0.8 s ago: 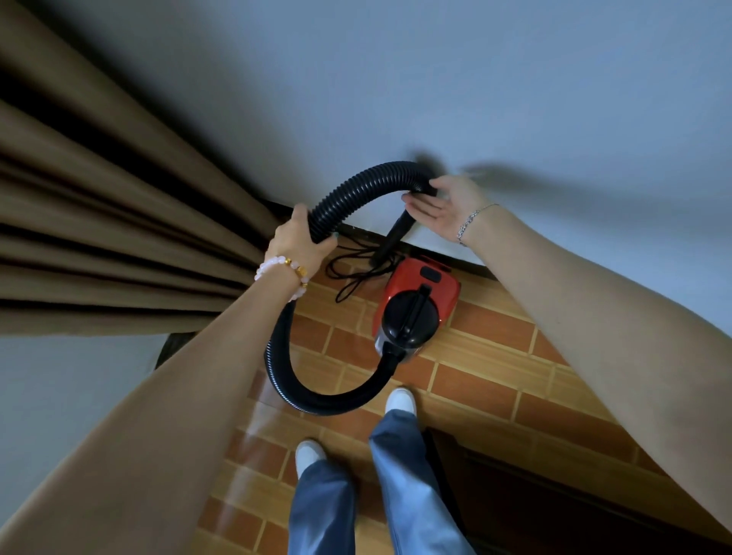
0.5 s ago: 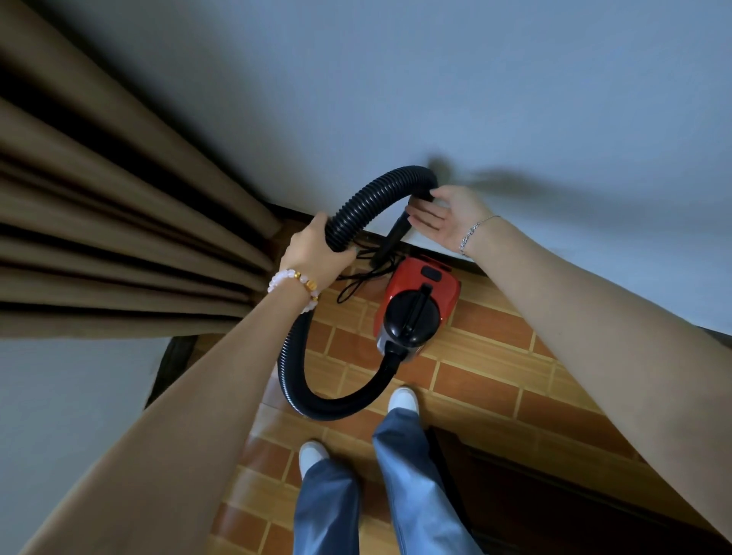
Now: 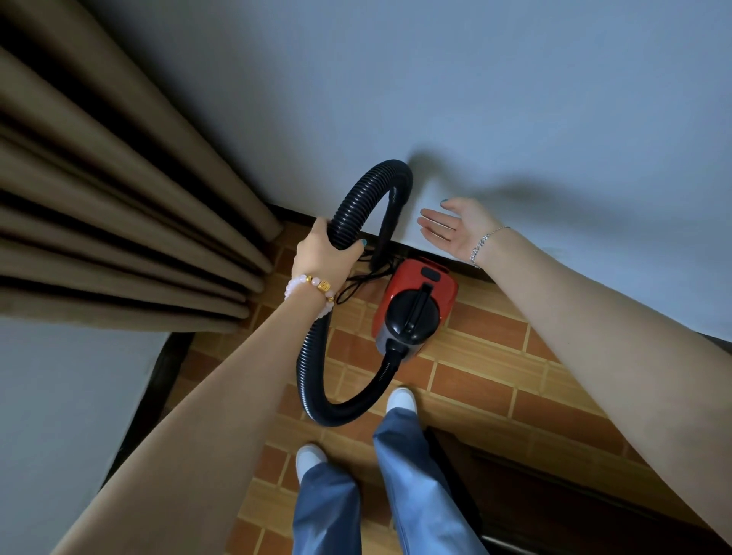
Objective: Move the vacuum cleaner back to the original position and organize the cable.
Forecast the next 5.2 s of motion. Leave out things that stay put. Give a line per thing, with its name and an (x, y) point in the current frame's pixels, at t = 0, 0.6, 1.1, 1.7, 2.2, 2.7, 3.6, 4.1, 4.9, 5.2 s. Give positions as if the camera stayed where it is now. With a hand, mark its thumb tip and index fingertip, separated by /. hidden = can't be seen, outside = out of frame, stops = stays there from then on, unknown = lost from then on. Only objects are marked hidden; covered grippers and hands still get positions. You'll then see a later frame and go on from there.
black ribbed vacuum hose with nozzle: (344, 229) (349, 267) (331, 248) (339, 226) (343, 189) (333, 188) (325, 187) (341, 203) (320, 337) (296, 384)
left hand: (360, 239)/(341, 231) (368, 277)/(349, 263) (354, 262)/(341, 245) (363, 235)/(349, 226) (366, 186)/(357, 182) (357, 190)/(346, 188) (338, 193)/(312, 190) (358, 207)/(335, 191) (369, 291)/(352, 258) (350, 332)/(326, 293)
right hand: (439, 205)/(435, 204) (404, 238)/(403, 189) (374, 195)/(367, 168) (380, 182)/(379, 161) (382, 155)/(388, 141) (374, 151)/(383, 139) (403, 168)/(429, 160) (419, 191)/(432, 189) (453, 248)/(465, 241) (444, 305)/(457, 293)

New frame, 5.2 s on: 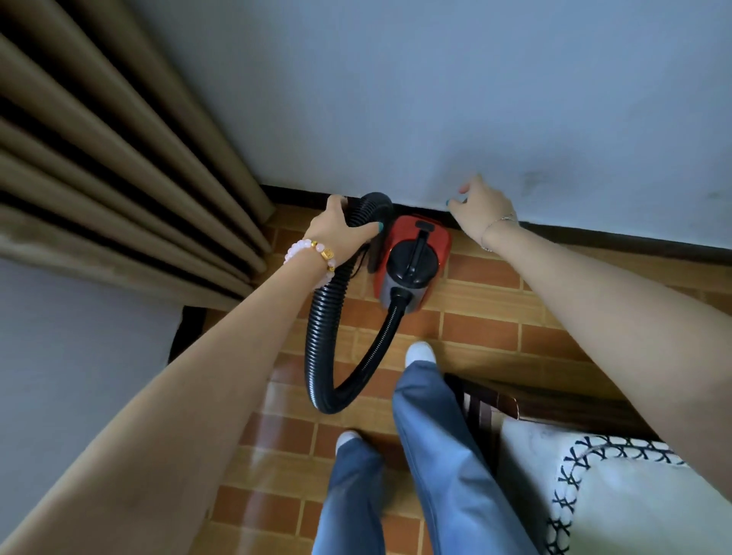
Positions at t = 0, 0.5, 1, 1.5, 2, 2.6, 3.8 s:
black ribbed vacuum hose with nozzle: (333, 286) (323, 359) (337, 329) (368, 282) (397, 265) (486, 235) (493, 235)
left hand: (378, 222)/(347, 200) (375, 310)/(337, 274) (364, 257)/(344, 271) (377, 199)/(365, 212) (395, 203)/(407, 215) (358, 202)/(364, 200) (351, 205)/(347, 180)
right hand: (454, 197)/(463, 190) (435, 271)/(444, 263) (419, 253)/(412, 256) (443, 202)/(435, 205) (409, 180)/(397, 204) (463, 184)/(468, 178) (468, 217)/(479, 215)

